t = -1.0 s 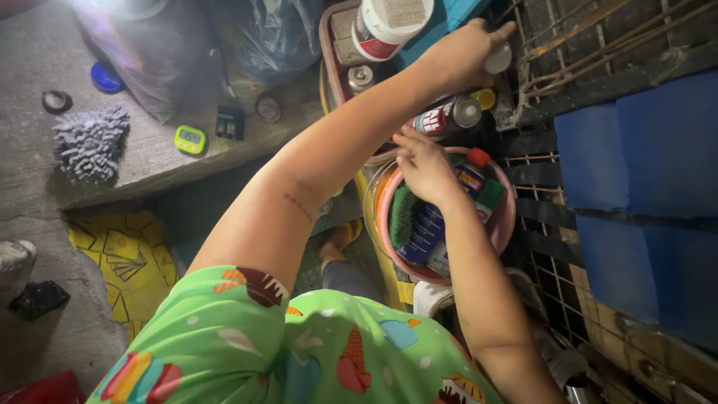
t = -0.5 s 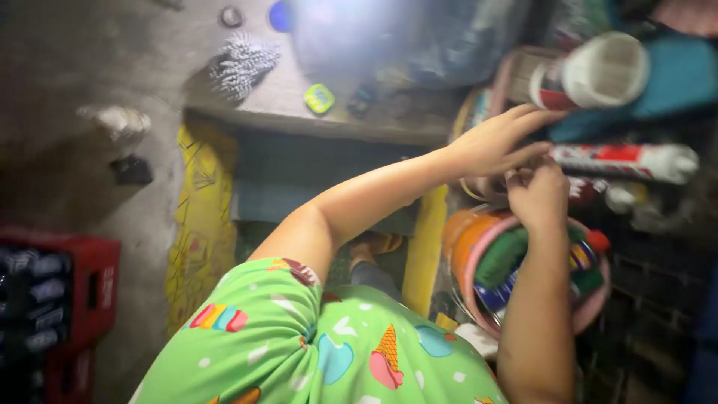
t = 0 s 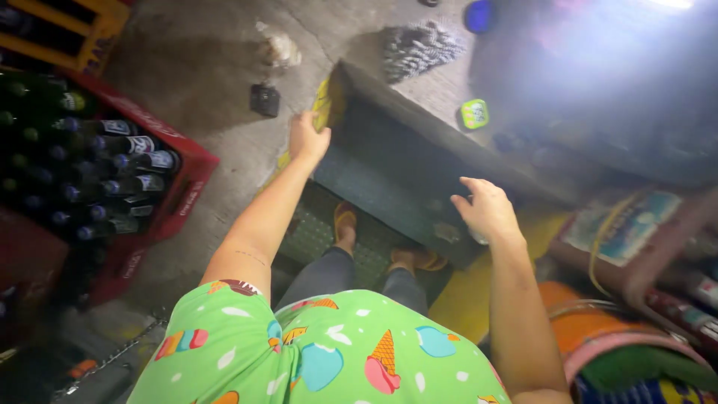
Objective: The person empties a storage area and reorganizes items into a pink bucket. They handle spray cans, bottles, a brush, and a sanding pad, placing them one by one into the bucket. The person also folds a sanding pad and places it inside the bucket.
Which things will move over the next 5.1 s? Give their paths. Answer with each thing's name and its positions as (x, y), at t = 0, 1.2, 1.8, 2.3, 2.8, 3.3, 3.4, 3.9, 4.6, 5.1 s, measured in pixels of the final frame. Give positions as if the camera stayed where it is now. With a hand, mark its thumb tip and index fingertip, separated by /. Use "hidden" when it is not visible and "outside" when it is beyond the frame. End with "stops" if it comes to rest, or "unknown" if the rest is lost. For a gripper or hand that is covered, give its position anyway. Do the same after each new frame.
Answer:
bottle wrapped in whitish plastic: (277, 47) (277, 47) (309, 65) (657, 193) outside outside outside outside outside outside
black square container: (265, 100) (410, 197) (523, 258) (715, 289) (627, 262) hidden hidden hidden hidden hidden
small black and blue box: (510, 143) (510, 143) (510, 143) (510, 143) (510, 143) (510, 143) (510, 143) (510, 143) (527, 103) outside
left hand: (330, 128)/(318, 114) (305, 95)/(272, 33) (311, 83)/(303, 52) (600, 194)/(637, 155) outside outside outside (686, 274)/outside (518, 119)/(516, 94) outside
right hand: (456, 199)/(465, 179) (407, 211)/(412, 195) (527, 268)/(524, 256) (666, 291)/outside (633, 287)/(648, 264) (620, 296)/(641, 280) (626, 299)/(644, 282) (648, 297)/(674, 284) (650, 299)/(669, 290) (667, 310)/(693, 300)

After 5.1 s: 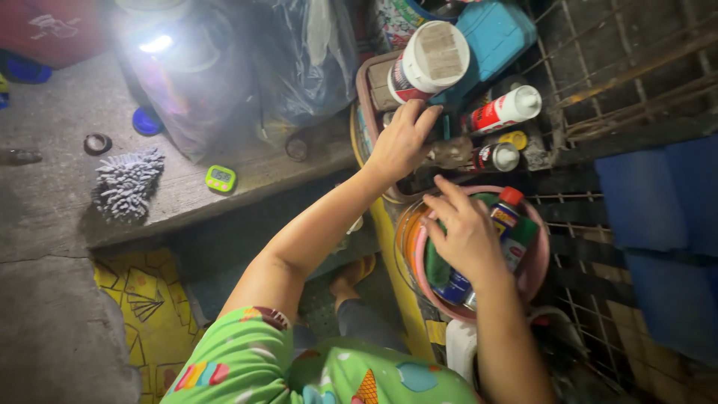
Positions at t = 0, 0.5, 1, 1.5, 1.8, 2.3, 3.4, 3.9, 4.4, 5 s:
small black and blue box: (440, 121) (434, 117) (437, 136) (437, 136) (437, 136) (437, 136) hidden hidden hidden hidden
small can with white and blue label: (296, 148) (296, 148) (291, 149) (281, 174) (268, 200) (155, 315) outside outside stops
gray chenille cleaning mitt: (128, 184) (128, 184) (128, 184) (128, 184) (128, 184) (128, 184) (166, 277) (261, 255) (344, 290) (519, 268)
left hand: (426, 142)/(439, 107) (424, 130)/(423, 110) (304, 155)/(278, 140) (284, 167)/(273, 164) (270, 200)/(256, 192) (182, 302)/(151, 295) (120, 397)/(86, 398) (165, 309)/(189, 279) (328, 307)/(329, 262) (249, 289)/(238, 255)
right hand: (424, 221)/(427, 198) (432, 226)/(434, 204) (425, 246)/(425, 228) (417, 235)/(416, 218) (367, 257)/(365, 239) (329, 294)/(330, 277) (169, 280)/(144, 280) (269, 260)/(261, 244) (347, 304)/(356, 266) (604, 285)/(625, 286)

